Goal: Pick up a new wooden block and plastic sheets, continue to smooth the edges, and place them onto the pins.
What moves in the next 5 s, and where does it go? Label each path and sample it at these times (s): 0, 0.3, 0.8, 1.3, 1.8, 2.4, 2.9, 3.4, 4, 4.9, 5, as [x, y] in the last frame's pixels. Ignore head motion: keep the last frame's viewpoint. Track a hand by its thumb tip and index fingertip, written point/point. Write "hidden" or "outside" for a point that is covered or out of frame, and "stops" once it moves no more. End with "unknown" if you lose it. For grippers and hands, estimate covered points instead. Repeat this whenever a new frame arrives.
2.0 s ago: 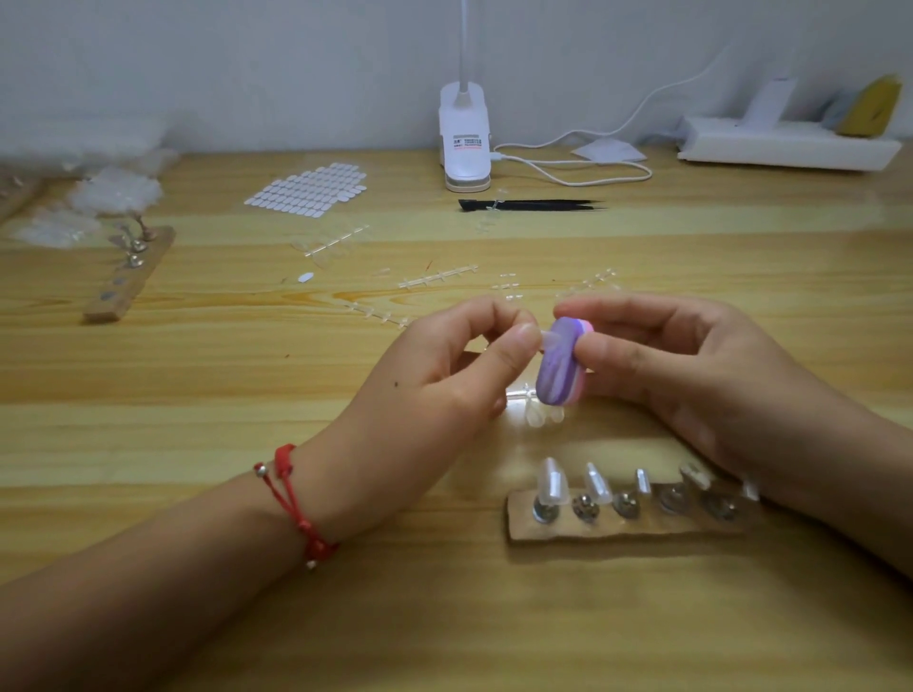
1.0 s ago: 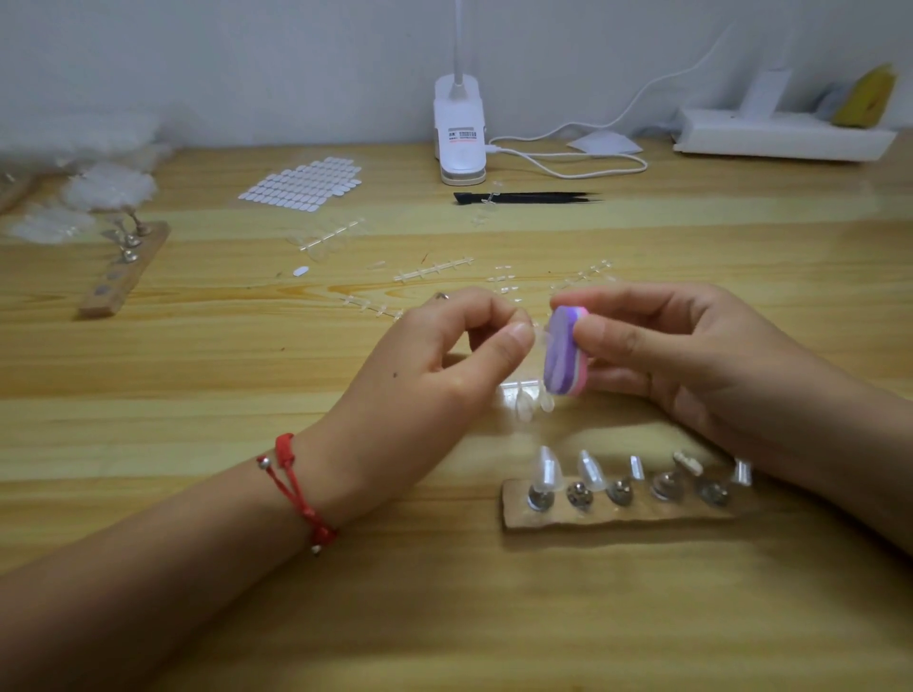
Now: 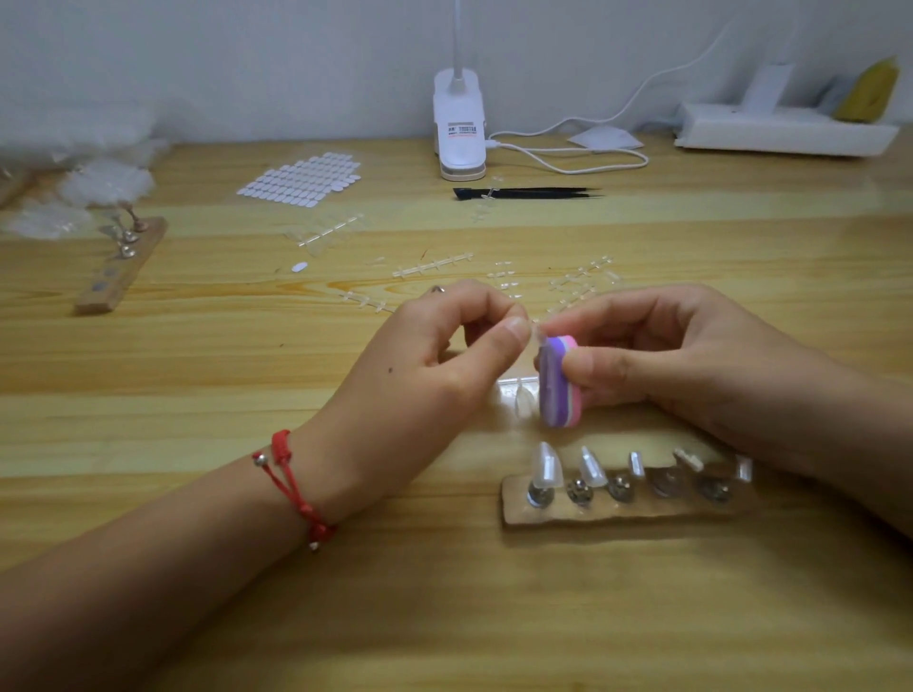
purple and pink nail buffer block: [559, 381] [564, 364] [552, 365] [550, 361] [553, 366] [571, 330] [574, 321] [581, 308] [574, 319] [564, 342] [560, 353]
left hand: [536, 320]/[530, 357] [544, 336]/[536, 373] [562, 312]/[554, 344] [548, 326]/[546, 354] [549, 323]/[544, 355] [555, 336]/[547, 365] [557, 338]/[549, 364] [557, 340]/[547, 365] [551, 328]/[541, 359] [558, 339]/[550, 368] [554, 328]/[547, 356]
right hand: [580, 373]/[532, 339] [587, 359]/[539, 326] [580, 359]/[532, 327] [588, 351]/[544, 317] [589, 353]/[545, 322] [611, 325]/[565, 300] [613, 318]/[569, 297] [616, 300]/[579, 286] [617, 306]/[576, 288] [606, 331]/[562, 307] [597, 343]/[552, 315]

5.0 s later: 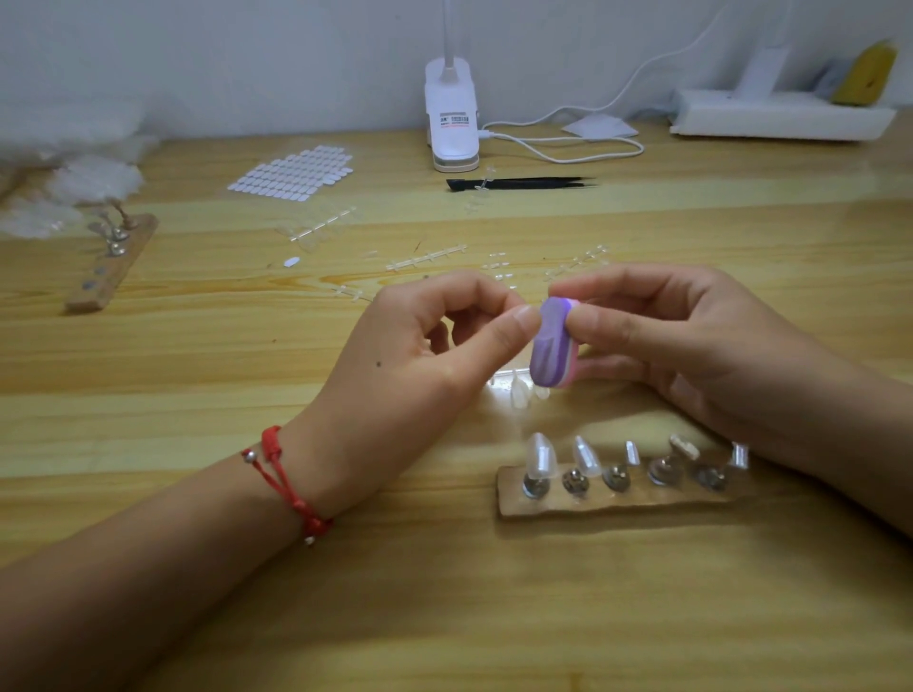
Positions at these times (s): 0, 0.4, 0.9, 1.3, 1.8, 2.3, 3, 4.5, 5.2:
purple and pink nail buffer block: [553, 342] [545, 361] [556, 332] [562, 320] [551, 347] [554, 352] [560, 337] [554, 317] [574, 275]
clear plastic nail tip: [545, 321] [542, 324] [548, 325] [548, 332] [545, 323] [547, 325] [551, 326] [544, 307] [538, 298]
left hand: [547, 318]/[541, 346] [545, 315]/[539, 347] [547, 321]/[541, 353] [554, 331]/[545, 363] [542, 316]/[541, 348] [550, 316]/[541, 341] [554, 323]/[549, 354] [545, 303]/[536, 332] [545, 303]/[527, 332]
right hand: [590, 332]/[545, 305] [564, 350]/[533, 319] [593, 323]/[549, 297] [599, 305]/[558, 288] [580, 333]/[541, 307] [580, 337]/[536, 307] [592, 316]/[546, 290] [592, 293]/[563, 272] [607, 267]/[573, 230]

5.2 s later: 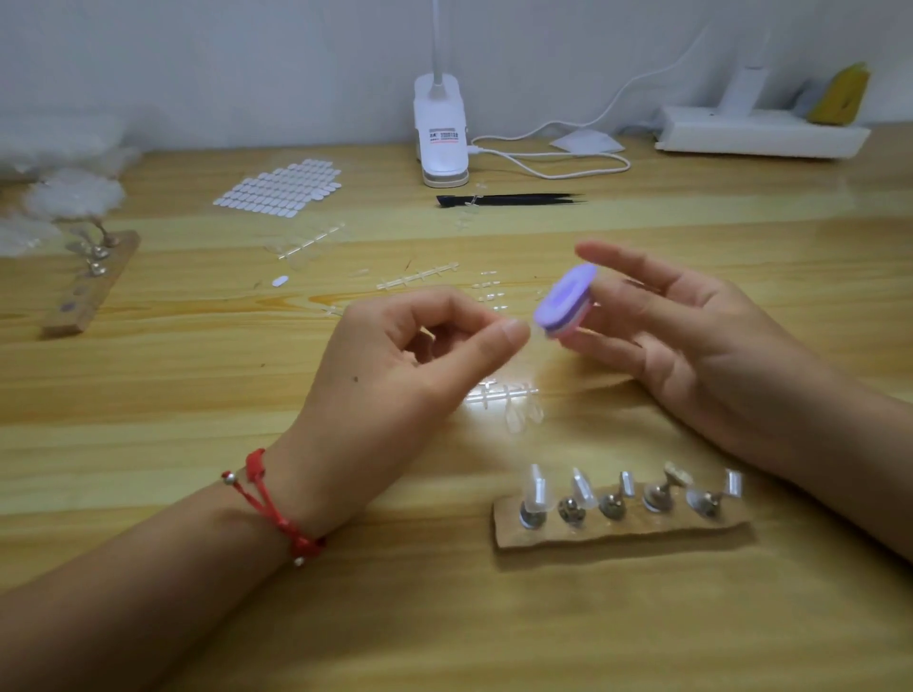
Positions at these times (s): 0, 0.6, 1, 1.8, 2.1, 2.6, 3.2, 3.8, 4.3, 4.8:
purple and pink nail buffer block: [566, 300] [537, 348] [551, 326] [534, 389] [556, 346] [554, 366] [556, 353] [545, 370] [530, 369] [589, 295]
clear plastic nail tip: [532, 327] [530, 330] [536, 344] [500, 302] [537, 354] [543, 363] [532, 341] [533, 339] [527, 331] [541, 330]
left hand: [539, 333]/[521, 360] [546, 333]/[526, 361] [557, 345]/[531, 372] [500, 296]/[500, 325] [537, 353]/[532, 381] [549, 361]/[541, 392] [531, 344]/[526, 372] [528, 337]/[520, 362] [525, 329]/[516, 354] [544, 339]/[529, 362]
right hand: [599, 294]/[564, 255] [579, 331]/[535, 302] [593, 320]/[547, 294] [559, 376]/[514, 338] [590, 322]/[539, 301] [557, 349]/[530, 316] [586, 335]/[540, 312] [573, 358]/[534, 326] [576, 357]/[541, 321] [616, 277]/[587, 260]

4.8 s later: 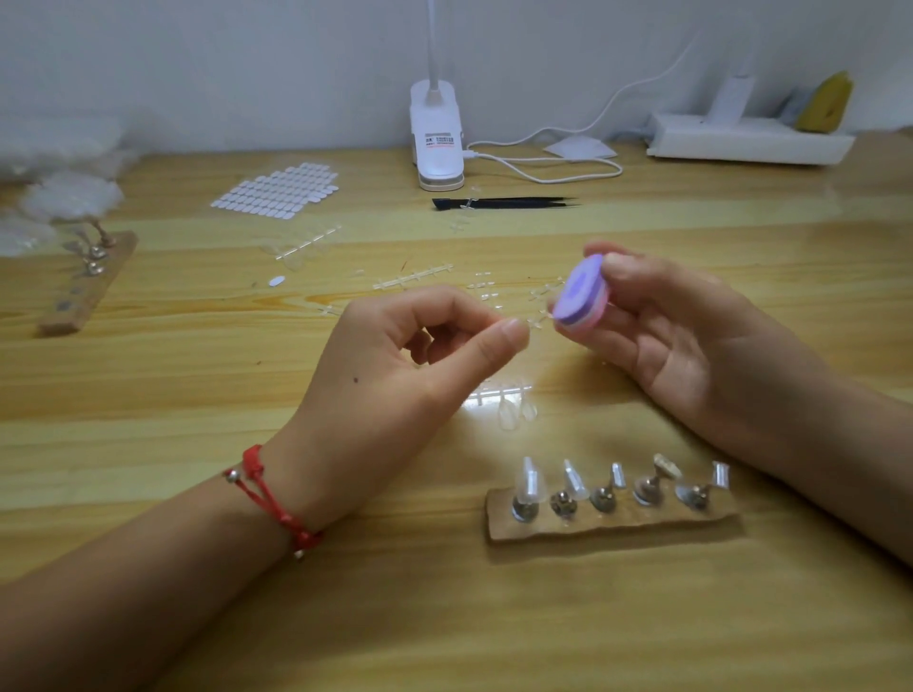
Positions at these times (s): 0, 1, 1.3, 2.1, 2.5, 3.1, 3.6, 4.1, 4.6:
purple and pink nail buffer block: [581, 293] hidden hidden [673, 358] [671, 360] [667, 326] [670, 329] [655, 358] [640, 321]
clear plastic nail tip: [534, 327] [561, 350] [565, 362] [618, 469] stops
clear plastic nail tip strip: [498, 391] [498, 391] [498, 391] [498, 391] [498, 391] [498, 391] [500, 396] [495, 296] [528, 372]
left hand: [537, 334]/[522, 357] [585, 379]/[553, 356] [577, 384]/[573, 338] [649, 507]/[634, 467] [655, 517]/[633, 478] [511, 366]/[514, 329] [511, 395]/[493, 388] [506, 306]/[500, 321] [553, 337]/[544, 351]
right hand: [606, 275]/[579, 258] [569, 351]/[572, 376] [574, 366]/[577, 396] [578, 316]/[647, 356] [578, 319]/[642, 354] [615, 280]/[657, 312] [611, 285]/[653, 314] [566, 317]/[551, 303] [559, 333]/[541, 340]

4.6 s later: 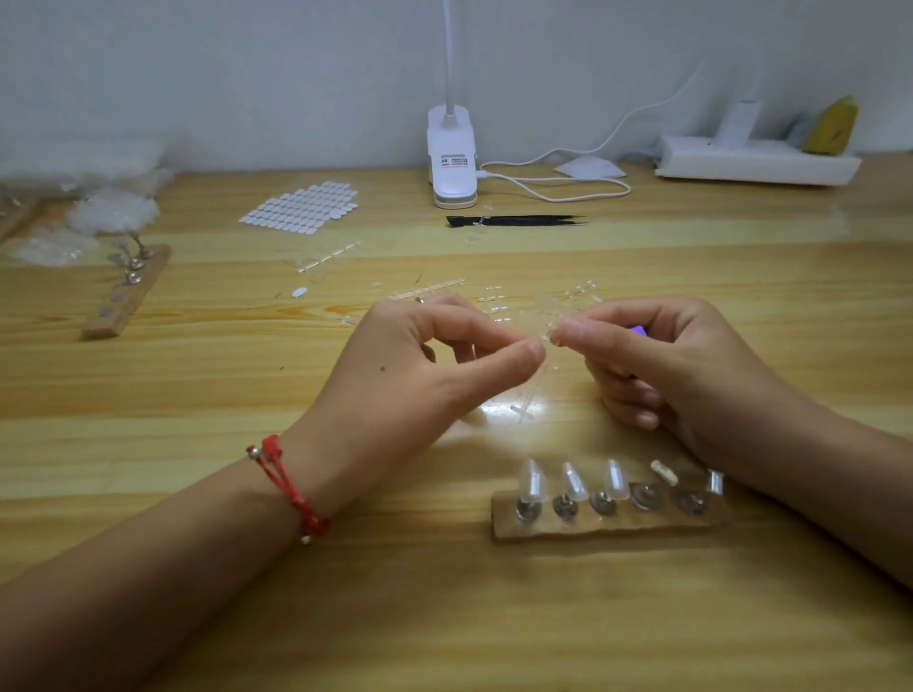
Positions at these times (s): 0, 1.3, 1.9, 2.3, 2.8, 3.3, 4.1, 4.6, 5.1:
purple and pink nail buffer block: [638, 334] [629, 347] [579, 342] [561, 348] [550, 369] [549, 374] [556, 365] [554, 373] [556, 376]
clear plastic nail tip strip: [532, 380] [532, 398] [486, 422] stops
left hand: [556, 347]/[548, 361] [531, 335]/[496, 353] [538, 332]/[534, 347] [543, 330]/[538, 339] [539, 338]/[536, 352] [543, 345]/[535, 361] [547, 351]/[538, 368] [542, 347]/[536, 367] [555, 351]/[537, 365]
right hand: [561, 344]/[546, 351] [554, 358]/[549, 372] [576, 346]/[538, 283] [582, 359]/[540, 296] [570, 382]/[531, 322] [565, 375]/[527, 319] [574, 356]/[534, 313] [570, 364]/[529, 324] [568, 365]/[528, 322]

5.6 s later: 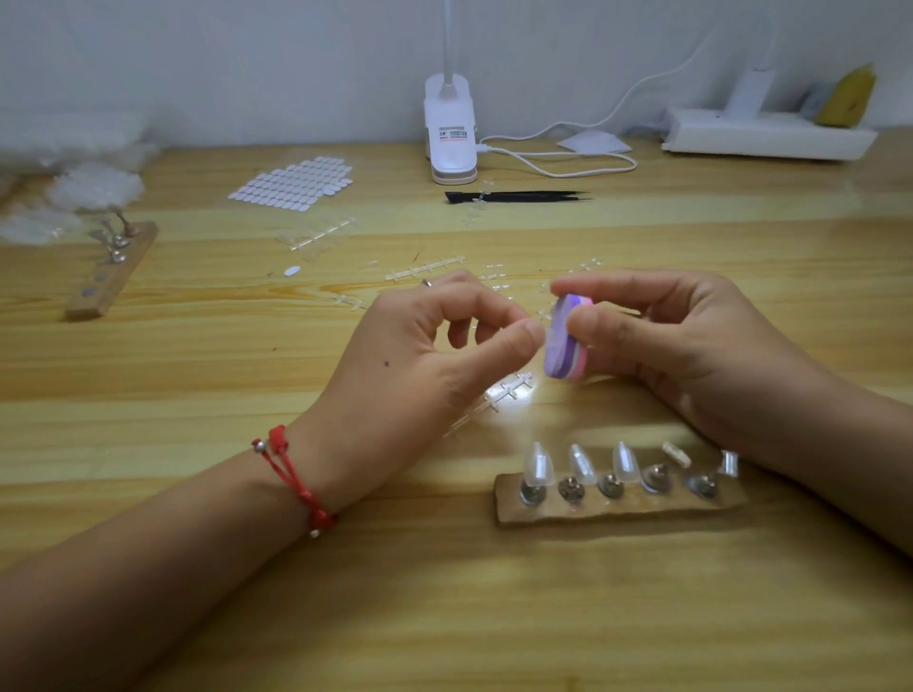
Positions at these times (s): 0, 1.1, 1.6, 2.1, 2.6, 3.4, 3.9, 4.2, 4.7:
purple and pink nail buffer block: [568, 337] [561, 341] [571, 316] [567, 318] [562, 327] [568, 313] [568, 324] [569, 318] [564, 356]
left hand: [547, 331]/[543, 347] [559, 335]/[547, 354] [549, 330]/[545, 346] [548, 335]/[540, 353] [550, 345]/[538, 360] [552, 341]/[543, 359] [554, 352]/[548, 368] [552, 348]/[544, 367] [541, 342]/[535, 362]
right hand: [591, 328]/[545, 289] [589, 340]/[555, 295] [598, 324]/[562, 285] [599, 326]/[558, 278] [595, 329]/[555, 281] [604, 326]/[573, 279] [596, 328]/[574, 296] [601, 321]/[581, 292] [593, 357]/[557, 318]

